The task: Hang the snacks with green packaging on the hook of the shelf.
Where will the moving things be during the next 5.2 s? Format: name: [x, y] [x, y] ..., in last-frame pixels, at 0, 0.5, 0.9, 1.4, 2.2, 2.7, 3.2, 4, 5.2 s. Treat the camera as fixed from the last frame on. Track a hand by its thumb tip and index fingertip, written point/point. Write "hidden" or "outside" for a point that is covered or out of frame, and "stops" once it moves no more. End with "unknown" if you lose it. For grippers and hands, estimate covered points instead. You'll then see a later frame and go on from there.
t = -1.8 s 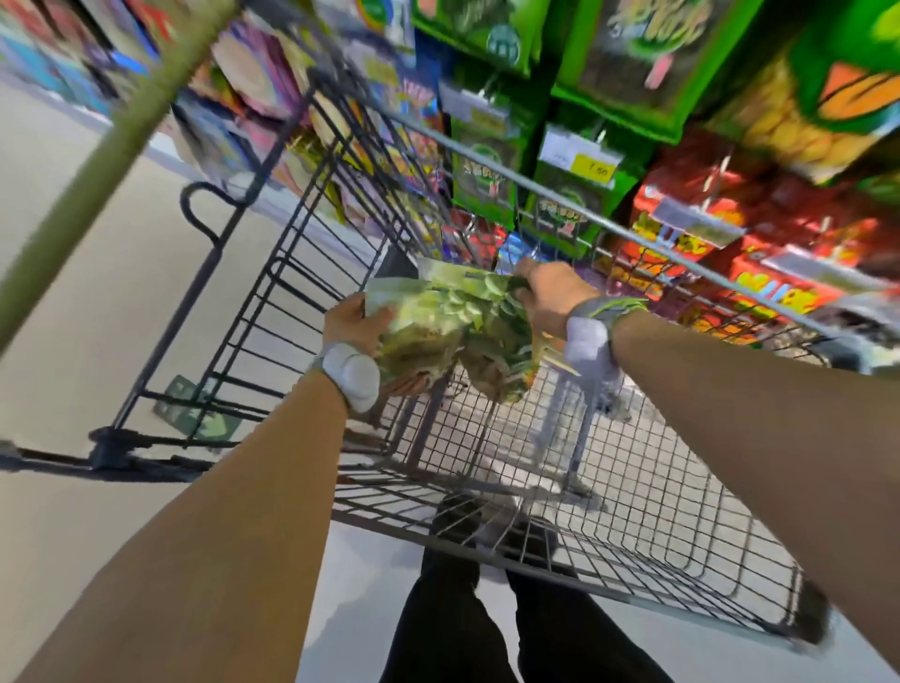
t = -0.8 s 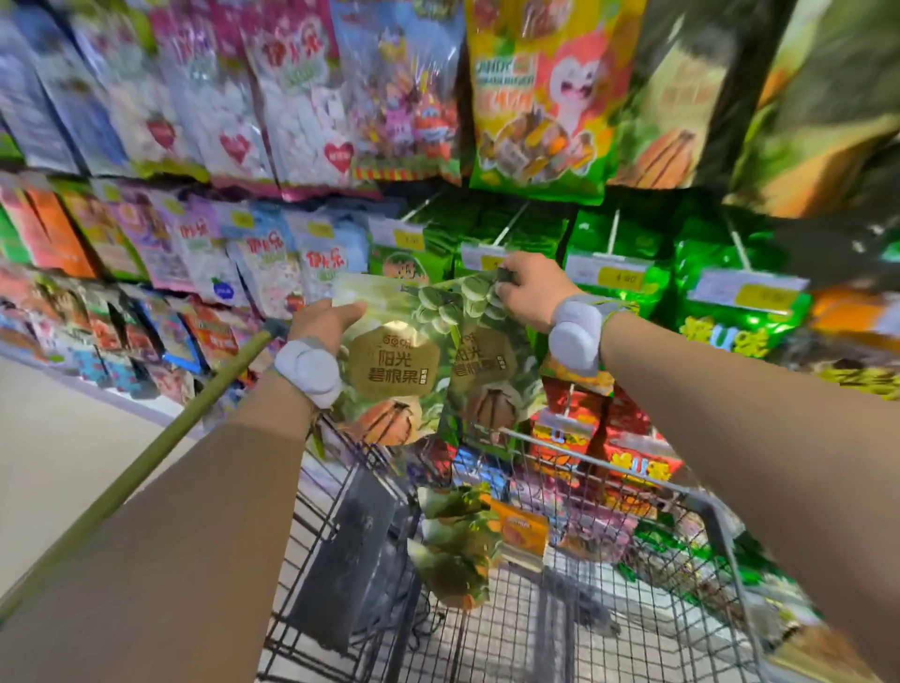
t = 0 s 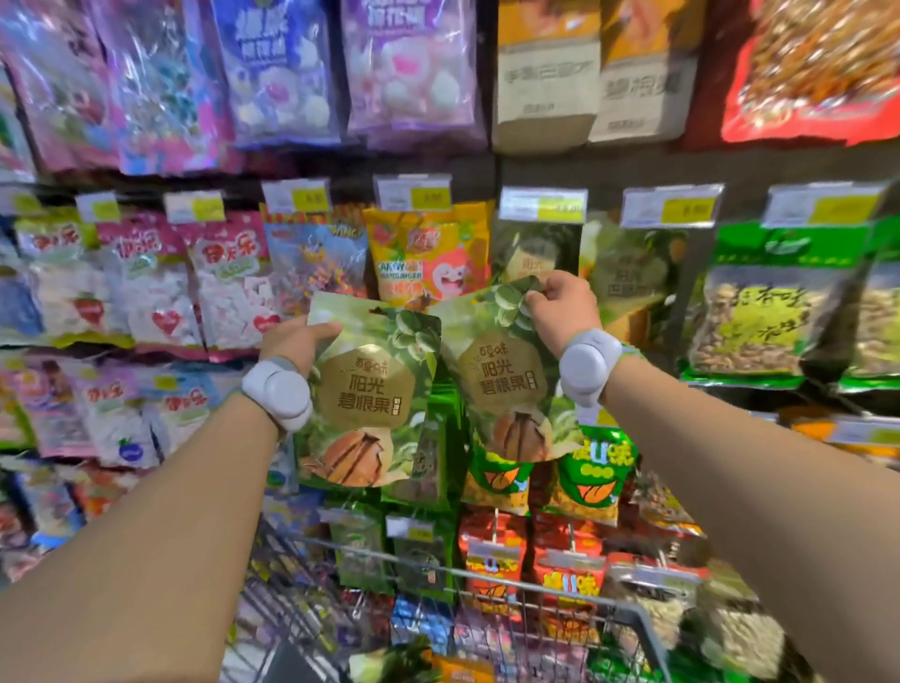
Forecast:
green pecan snack pouch: [364, 390] [435, 334] [489, 324] [475, 309] [469, 307] [476, 313] [466, 318] [463, 313] [482, 308]
green pecan snack pouch: [506, 373] [590, 329] [612, 309] [592, 270] [574, 242] [580, 244] [574, 252] [564, 263] [554, 245]
left hand: [342, 321]/[329, 320] [418, 247]/[409, 241] [499, 229]/[480, 221] [494, 225]/[507, 211] [477, 225]/[485, 223] [478, 235]/[487, 233] [466, 239]/[472, 240] [464, 238]/[472, 239] [475, 231]/[478, 235]
right hand: [531, 292]/[525, 289] [607, 275]/[607, 287] [608, 272]/[607, 276] [577, 245]/[593, 249] [568, 235]/[566, 240] [576, 239]/[590, 245] [584, 236]/[583, 244] [588, 242]/[576, 249] [578, 233]/[577, 239]

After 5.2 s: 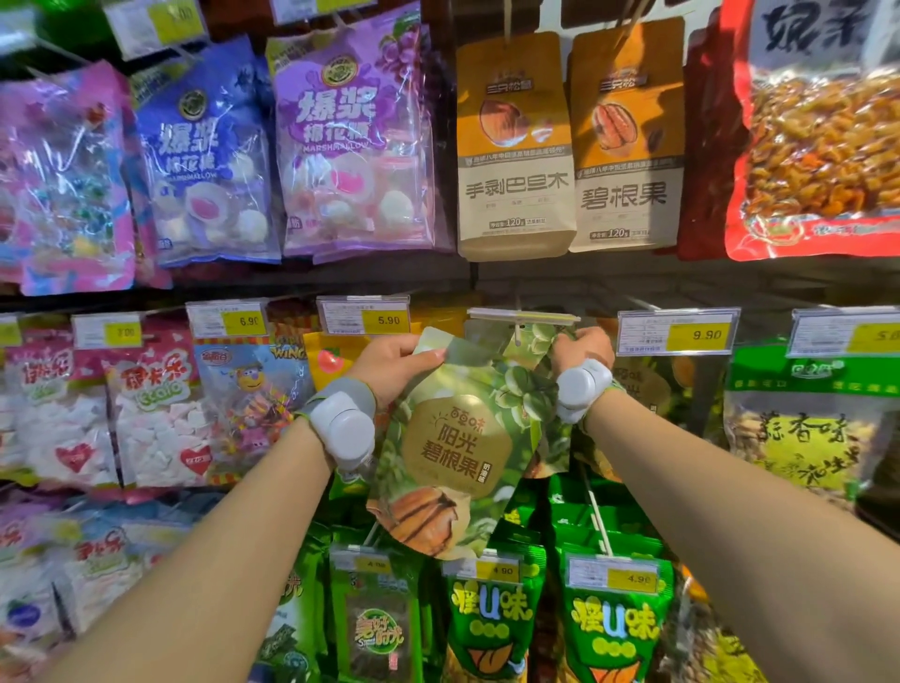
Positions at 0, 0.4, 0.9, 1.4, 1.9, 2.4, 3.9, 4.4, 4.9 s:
green pecan snack pouch: [456, 444] [463, 435] [470, 438] [516, 441] [513, 431] [516, 428] [519, 397] stops
green pecan snack pouch: [540, 387] [566, 405] [566, 405] hidden hidden hidden hidden hidden hidden
price tag holder marked 13.00: [522, 317] [522, 317] [522, 317] [525, 317] [530, 316] [529, 319] [530, 323] [531, 334] [519, 340]
left hand: [444, 350]/[448, 351] [434, 347]/[425, 360] [432, 356]/[432, 369] [474, 321]/[489, 264] [476, 314]/[489, 311] [475, 320]/[488, 319] [474, 323]/[485, 315] [491, 350]/[482, 300] [500, 438]/[470, 375]
right hand: [567, 338]/[566, 343] [537, 358]/[507, 384] [505, 413]/[516, 413] [547, 404]/[549, 409] [546, 395]/[540, 395] [541, 387]/[560, 388] [577, 427]/[583, 443] [610, 484]/[621, 487] [613, 558]/[625, 564]

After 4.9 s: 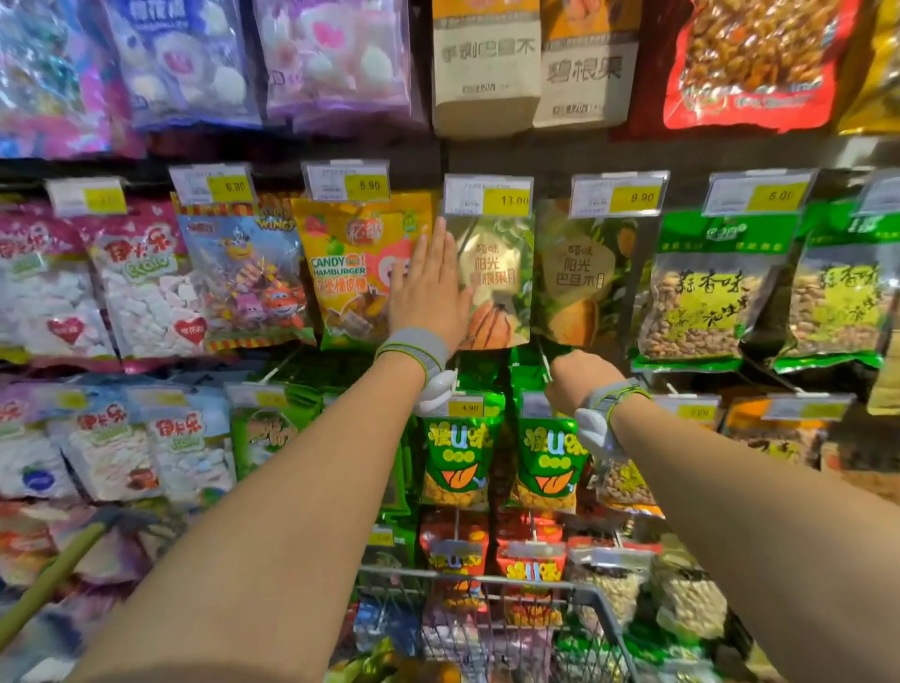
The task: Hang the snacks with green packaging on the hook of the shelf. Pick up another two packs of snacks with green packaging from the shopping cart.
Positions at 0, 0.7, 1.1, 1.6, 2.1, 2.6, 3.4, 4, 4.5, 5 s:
green almond snack pouch: hidden outside outside outside outside outside outside outside outside [492, 597]
green almond snack pouch: hidden outside outside outside outside outside outside outside outside [381, 626]
left hand: [470, 283]/[444, 231] [390, 535]/[370, 535] outside outside outside outside outside outside outside [357, 587]/[348, 604]
right hand: [556, 382]/[565, 388] [508, 563]/[527, 578] outside outside outside outside outside outside outside/[490, 678] [493, 604]/[507, 591]

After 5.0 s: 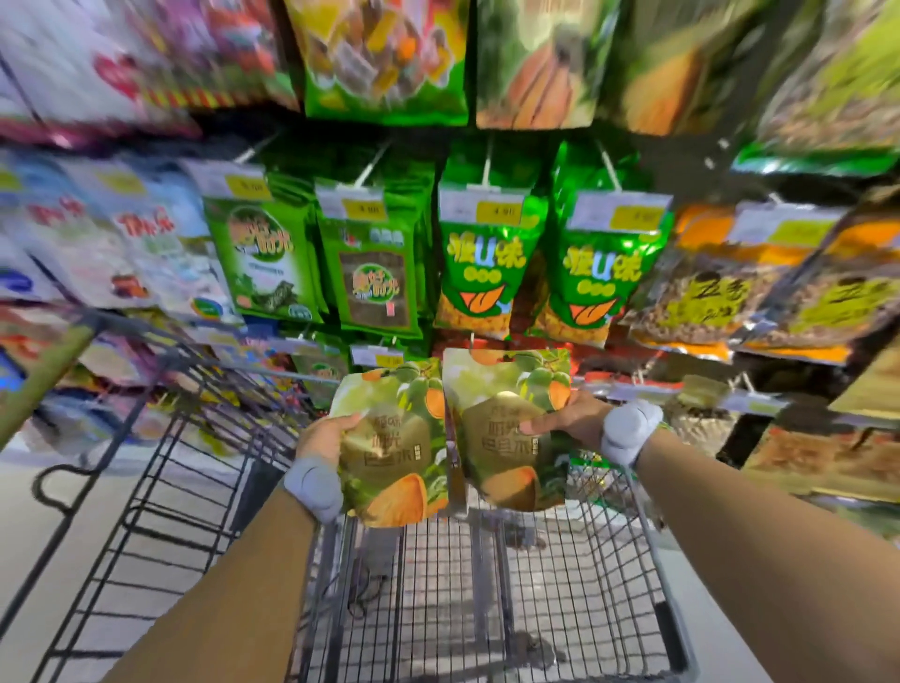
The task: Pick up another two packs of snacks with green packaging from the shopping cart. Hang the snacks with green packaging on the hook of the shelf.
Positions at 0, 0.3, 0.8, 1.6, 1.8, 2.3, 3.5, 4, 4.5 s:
green almond snack pouch: [506, 427] [521, 376] [605, 263] [742, 80] [761, 65] [768, 50] [734, 20] outside hidden
green almond snack pouch: [392, 444] [387, 378] [420, 291] [603, 119] [639, 107] [653, 57] [651, 52] [666, 50] [704, 45]
left hand: [367, 410]/[358, 424] [364, 326]/[352, 335] [404, 165]/[371, 207] outside outside outside outside outside outside
right hand: [510, 432]/[522, 422] [528, 367]/[544, 361] [619, 240]/[623, 252] [776, 29]/[753, 74] [781, 24]/[759, 61] outside/[751, 42] outside/[725, 39] outside/[758, 14] [809, 58]/[766, 82]

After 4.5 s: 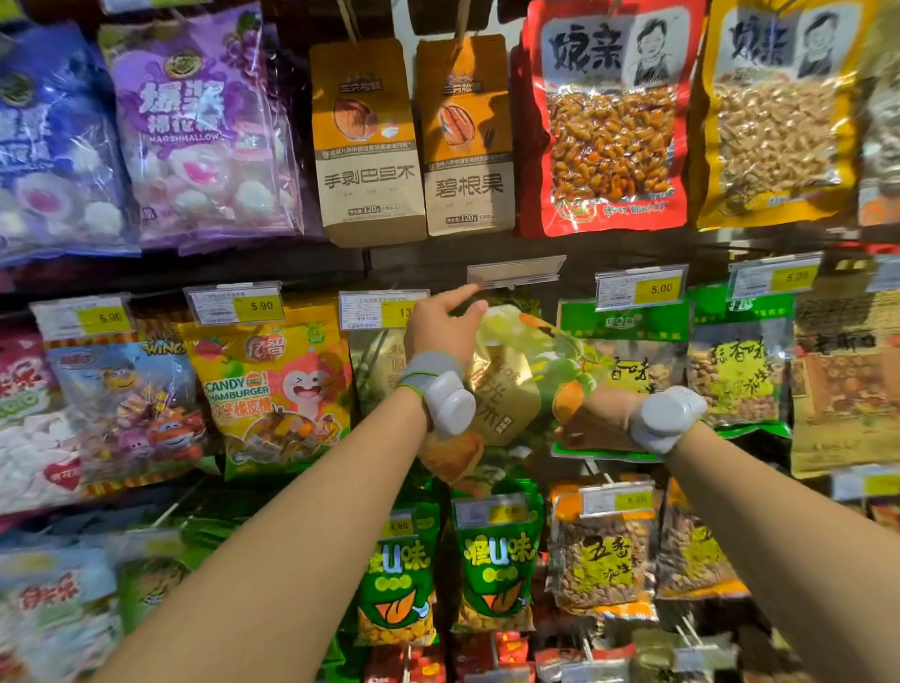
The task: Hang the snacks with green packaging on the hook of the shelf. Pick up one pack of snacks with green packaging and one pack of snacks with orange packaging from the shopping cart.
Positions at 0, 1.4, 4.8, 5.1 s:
left hand: [486, 299]/[477, 282] [445, 301]/[470, 274] outside outside
right hand: [559, 408]/[548, 413] [533, 363]/[533, 366] outside outside

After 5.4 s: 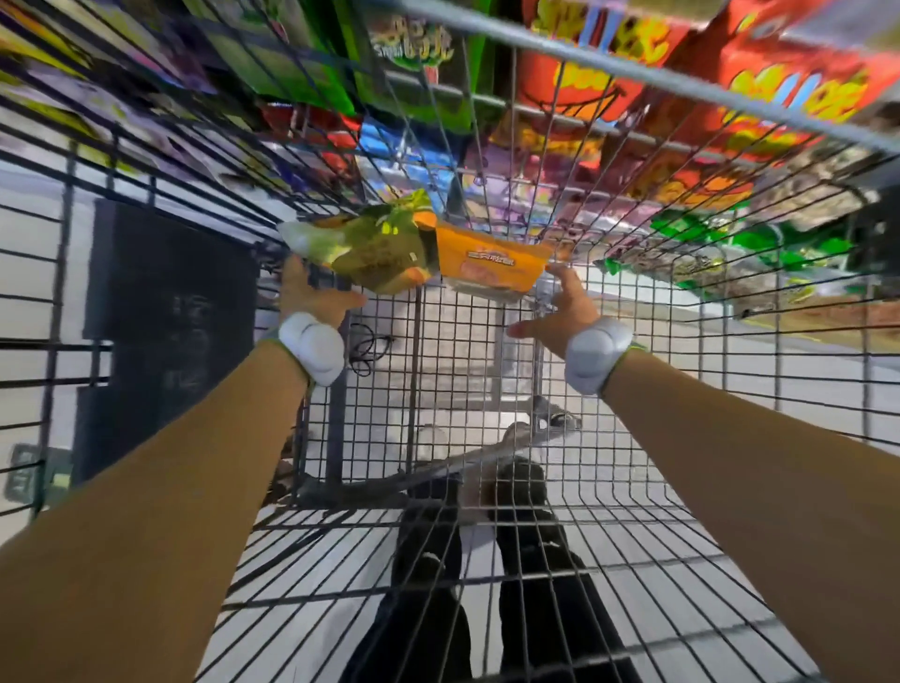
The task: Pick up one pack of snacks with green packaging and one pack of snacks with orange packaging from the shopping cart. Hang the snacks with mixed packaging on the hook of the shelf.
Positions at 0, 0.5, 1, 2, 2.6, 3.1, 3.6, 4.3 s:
green almond snack pouch: [366, 248] [367, 255] [365, 288] hidden hidden hidden hidden hidden
orange almond snack pouch: [491, 263] [498, 261] [519, 265] hidden hidden hidden hidden hidden
left hand: [362, 294]/[316, 252] [378, 280]/[349, 256] [375, 323]/[348, 302] [737, 381]/[667, 189] unknown
right hand: [506, 327]/[542, 271] [497, 298]/[527, 248] [507, 324]/[517, 290] outside unknown

